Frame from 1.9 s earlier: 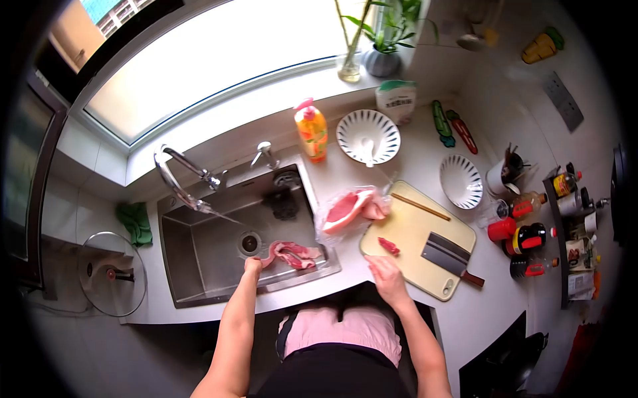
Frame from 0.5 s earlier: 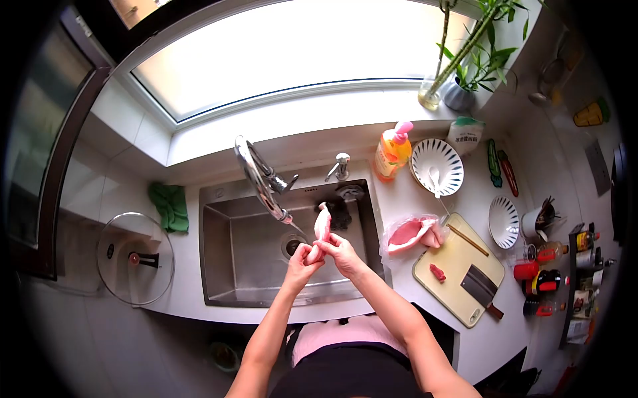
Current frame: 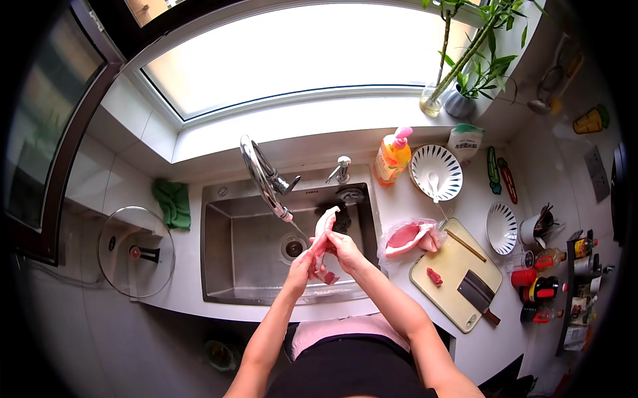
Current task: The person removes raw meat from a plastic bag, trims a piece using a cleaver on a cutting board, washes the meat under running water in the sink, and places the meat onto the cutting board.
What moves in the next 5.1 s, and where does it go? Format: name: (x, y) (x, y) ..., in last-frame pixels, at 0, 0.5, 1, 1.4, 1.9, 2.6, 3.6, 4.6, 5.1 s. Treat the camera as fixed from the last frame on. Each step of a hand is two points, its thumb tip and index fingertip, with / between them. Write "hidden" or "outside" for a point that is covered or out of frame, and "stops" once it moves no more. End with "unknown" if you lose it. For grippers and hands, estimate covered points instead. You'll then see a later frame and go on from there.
long strip of raw pork: (321, 242) (302, 240) (304, 241) (311, 240) (317, 237) (310, 244) (295, 242) (306, 235) (309, 236)
left hand: (310, 250)/(321, 253) (292, 241)/(302, 236) (290, 228)/(301, 223) (290, 214)/(291, 210) (287, 214)/(296, 207) (283, 215)/(296, 210) (295, 221)/(305, 227) (303, 224)/(304, 215) (298, 224)/(306, 221)
right hand: (329, 230)/(317, 237) (301, 224)/(294, 230) (305, 246)/(307, 249) (324, 250)/(322, 254) (334, 246)/(328, 246) (315, 245)/(312, 249) (303, 235)/(292, 217) (318, 258)/(321, 248) (307, 241)/(308, 240)

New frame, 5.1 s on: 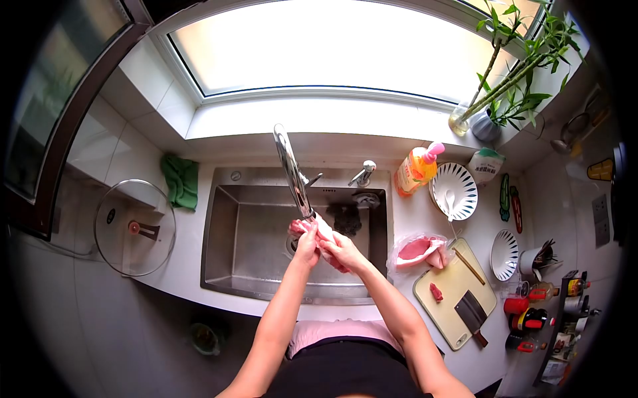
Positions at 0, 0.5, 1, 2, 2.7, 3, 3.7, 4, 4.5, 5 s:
long strip of raw pork: (323, 237) (327, 236) (327, 245) (298, 227) (310, 241) (307, 242) (307, 232) (309, 233) (326, 243) (322, 240)
left hand: (314, 222)/(321, 220) (320, 229)/(320, 217) (321, 231)/(316, 214) (297, 229)/(290, 216) (290, 240)/(276, 233) (300, 228)/(311, 233) (314, 239)/(310, 219) (310, 227)/(309, 218) (301, 211)/(307, 213) (313, 218)/(317, 219)
right hand: (322, 242)/(322, 241) (333, 257)/(335, 251) (329, 253)/(328, 256) (313, 238)/(304, 232) (316, 222)/(303, 227) (304, 235)/(299, 228) (317, 246)/(322, 243) (319, 247)/(324, 242) (336, 256)/(341, 250) (322, 243)/(329, 242)

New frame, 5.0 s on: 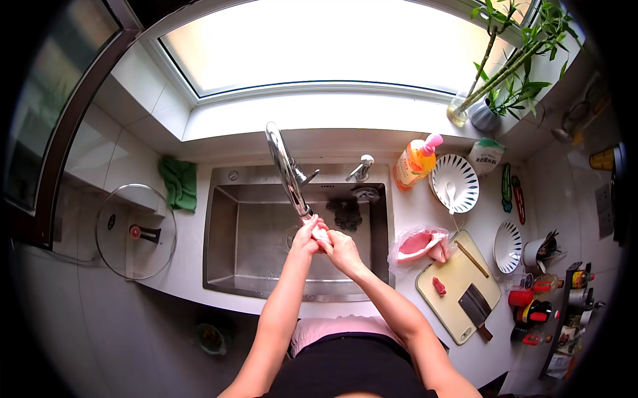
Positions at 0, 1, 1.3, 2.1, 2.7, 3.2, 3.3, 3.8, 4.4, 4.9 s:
long strip of raw pork: (321, 237) (322, 208) (322, 214) (312, 195) (352, 245) (355, 245) (352, 247) (362, 259) (374, 262) (352, 249)
left hand: (312, 215)/(316, 215) (318, 228)/(319, 226) (319, 229)/(319, 224) (300, 238)/(302, 235) (316, 245)/(316, 242) (346, 249)/(346, 247) (349, 251)/(349, 249) (359, 265)/(367, 255) (369, 256)/(373, 255) (346, 254)/(349, 249)
right hand: (320, 240)/(328, 239) (321, 193)/(321, 177) (321, 207)/(324, 199) (318, 189)/(320, 172) (354, 241)/(360, 230) (349, 251)/(352, 243) (350, 250)/(352, 245) (372, 256)/(373, 256) (461, 292)/(461, 290) (349, 260)/(358, 244)

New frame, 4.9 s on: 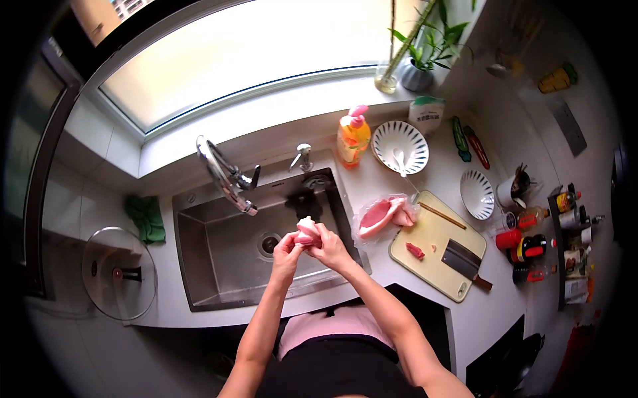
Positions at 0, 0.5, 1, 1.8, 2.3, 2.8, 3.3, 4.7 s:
long strip of raw pork: (307, 234) (289, 248) (300, 248) (304, 252) (302, 248) (302, 249) (292, 241) (291, 246)
left hand: (301, 240)/(304, 234) (276, 246)/(276, 236) (292, 246)/(293, 242) (286, 247)/(285, 243) (294, 250)/(293, 246) (294, 247)/(289, 246) (285, 240)/(300, 234) (285, 226)/(285, 232)
right hand: (308, 245)/(312, 228) (301, 247)/(293, 240) (302, 244)/(300, 240) (301, 249)/(304, 246) (299, 247)/(300, 244) (299, 248)/(300, 244) (302, 248)/(296, 236) (309, 256)/(315, 257)

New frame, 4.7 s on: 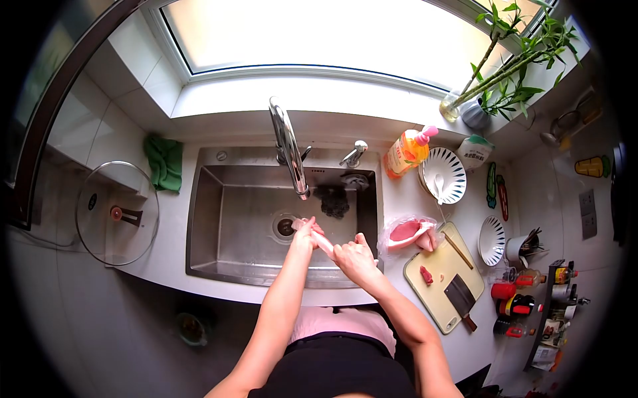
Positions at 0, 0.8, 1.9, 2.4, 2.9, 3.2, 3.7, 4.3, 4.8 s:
long strip of raw pork: (318, 238) (300, 221) (302, 230) (303, 244) (307, 247) (310, 243) (328, 227) (340, 226) (335, 228)
left hand: (313, 214)/(312, 221) (304, 207)/(304, 213) (287, 209)/(298, 210) (269, 208)/(272, 216) (264, 211)/(269, 225) (272, 214)/(277, 219) (324, 248)/(318, 230) (324, 235)/(319, 236) (319, 233)/(316, 229)
right hand: (338, 254)/(345, 257) (317, 248)/(317, 226) (318, 251)/(317, 246) (321, 264)/(320, 260) (328, 265)/(323, 258) (325, 256)/(323, 252) (322, 225)/(317, 221) (339, 217)/(332, 221) (341, 219)/(332, 223)

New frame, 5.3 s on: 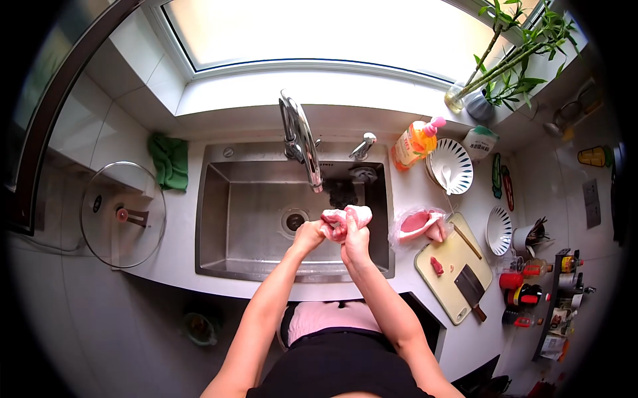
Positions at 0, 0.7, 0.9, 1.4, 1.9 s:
long strip of raw pork: (344, 221) (352, 218) (356, 220) (376, 226) (482, 259)
left hand: (330, 228)/(326, 228) (298, 228)/(291, 216) (306, 220)/(304, 222) (347, 223)/(343, 220) (457, 253)/(452, 261)
right hand: (350, 212)/(343, 214) (360, 207)/(350, 216) (362, 208)/(353, 217) (379, 223)/(373, 220) (478, 260)/(476, 253)

